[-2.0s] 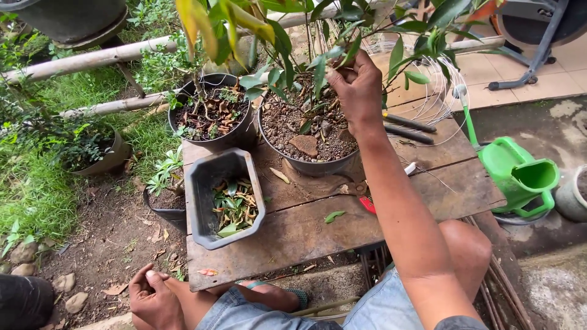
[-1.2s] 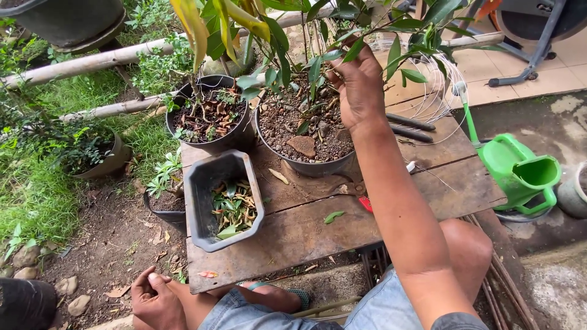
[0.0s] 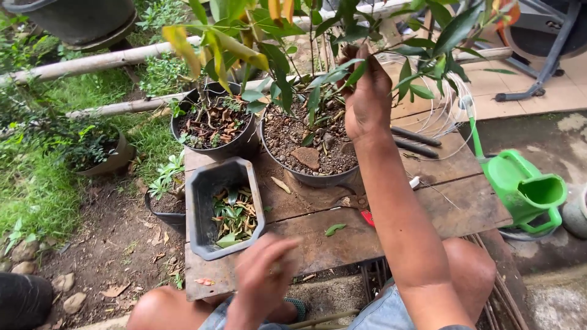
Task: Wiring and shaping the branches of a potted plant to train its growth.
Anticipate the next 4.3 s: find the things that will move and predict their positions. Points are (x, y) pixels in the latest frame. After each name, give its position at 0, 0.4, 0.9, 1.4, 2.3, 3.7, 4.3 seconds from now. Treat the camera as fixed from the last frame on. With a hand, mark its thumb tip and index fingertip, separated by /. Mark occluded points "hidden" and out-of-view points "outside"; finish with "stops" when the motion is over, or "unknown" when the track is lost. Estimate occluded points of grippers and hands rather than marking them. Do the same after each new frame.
leafy plant in round gray pot: (313, 128) (344, 115) (364, 106) (359, 109) (356, 110) (342, 111) (341, 113)
left hand: (281, 249)/(290, 240) (350, 79)/(336, 62) (371, 68)/(364, 43) (381, 80)/(374, 51) (365, 92)/(340, 58) (348, 70)/(346, 63) (356, 68)/(356, 64)
right hand: (366, 51)/(350, 52) (375, 46)/(356, 49) (374, 48)/(359, 58) (363, 55)/(352, 63) (360, 67)/(373, 58) (362, 58)/(359, 64) (368, 40)/(363, 56)

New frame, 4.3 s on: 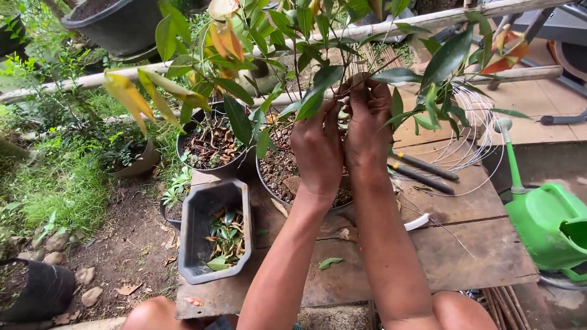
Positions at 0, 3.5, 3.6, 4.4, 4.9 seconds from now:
left hand: (337, 103)/(338, 98) (132, 315)/(136, 303) (129, 315)/(136, 302) (251, 155)/(244, 141) (256, 144)/(253, 142)
right hand: (352, 74)/(349, 90) (317, 173)/(333, 128) (326, 173)/(323, 142) (350, 175)/(343, 163) (339, 172)/(334, 160)

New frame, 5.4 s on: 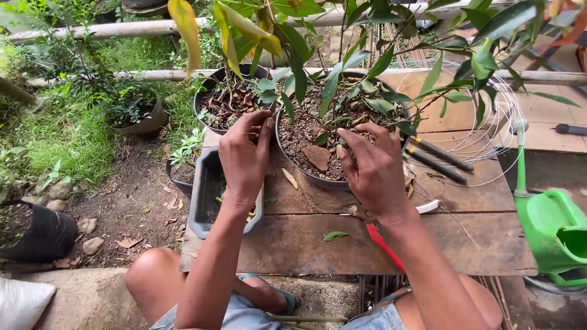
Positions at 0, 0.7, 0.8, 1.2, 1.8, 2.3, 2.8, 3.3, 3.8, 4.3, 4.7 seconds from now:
left hand: (270, 118)/(269, 112) (264, 128)/(247, 106) (274, 140)/(270, 129) (323, 147)/(326, 133) (320, 149)/(313, 122) (244, 127)/(234, 122) (251, 128)/(242, 113) (321, 176)/(329, 169) (315, 166)/(320, 158) (316, 111)/(303, 95) (313, 100)/(310, 86)
right hand: (339, 148)/(338, 132) (362, 142)/(357, 117) (358, 143)/(350, 118) (350, 134)/(350, 107) (349, 147)/(340, 135) (351, 143)/(343, 137) (353, 145)/(346, 137) (357, 149)/(349, 140) (359, 148)/(352, 138) (339, 99)/(341, 84) (339, 96)/(333, 90)

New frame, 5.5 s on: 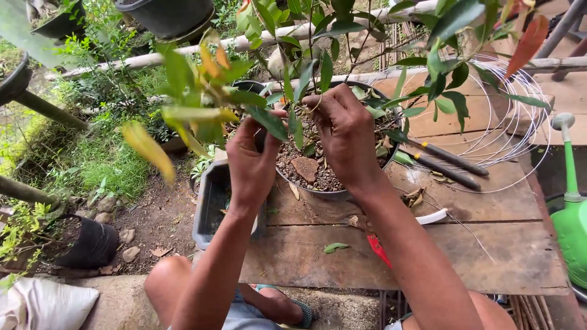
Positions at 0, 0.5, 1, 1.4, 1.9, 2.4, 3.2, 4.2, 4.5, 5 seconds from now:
left hand: (283, 124)/(286, 113) (261, 107)/(278, 107) (266, 107)/(277, 121) (267, 106)/(274, 104) (262, 90)/(269, 111) (259, 99)/(273, 106) (258, 134)/(260, 123) (271, 154)/(254, 147) (275, 155)/(256, 144) (276, 152)/(260, 140)
right hand: (311, 111)/(304, 103) (309, 106)/(305, 102) (310, 104)/(304, 101) (314, 105)/(312, 107) (313, 105)/(309, 108) (312, 107)/(308, 105) (322, 139)/(331, 104) (409, 129)/(400, 120) (428, 116)/(415, 124) (389, 109)/(383, 96)

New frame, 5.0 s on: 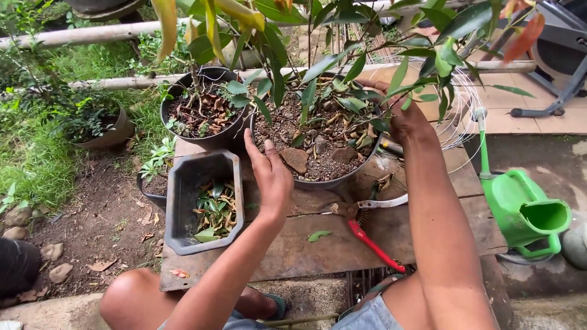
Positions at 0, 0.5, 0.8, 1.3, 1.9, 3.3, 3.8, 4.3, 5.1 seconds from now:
left hand: (269, 144)/(248, 132) (254, 113)/(252, 98) (244, 138)/(235, 131) (261, 133)/(250, 117) (258, 149)/(266, 130) (267, 165)/(254, 141) (249, 127)/(254, 111) (260, 135)/(263, 133) (293, 144)/(266, 136)
right hand: (375, 101)/(367, 89) (388, 115)/(382, 104) (396, 118)/(388, 111) (375, 118)/(374, 116) (399, 105)/(388, 110) (375, 118)/(365, 127) (380, 149)/(365, 138) (372, 140)/(386, 120) (376, 126)/(383, 109)

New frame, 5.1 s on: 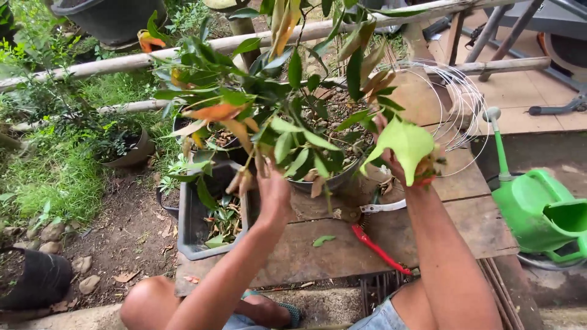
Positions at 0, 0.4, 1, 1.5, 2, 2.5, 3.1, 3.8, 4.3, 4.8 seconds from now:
left hand: (282, 150)/(260, 145) (258, 126)/(262, 121) (260, 127)/(286, 138) (257, 106)/(268, 115) (254, 133)/(253, 123) (259, 139)/(261, 125) (268, 115)/(280, 99) (239, 122)/(241, 110) (276, 142)/(252, 124) (283, 139)/(273, 140)
right hand: (364, 128)/(373, 112) (363, 162)/(383, 143) (379, 116)/(378, 107) (354, 164)/(373, 154) (389, 113)/(376, 115) (382, 125)/(380, 112) (370, 161)/(394, 140) (382, 168)/(398, 157) (301, 139)/(303, 128) (297, 135)/(301, 132)

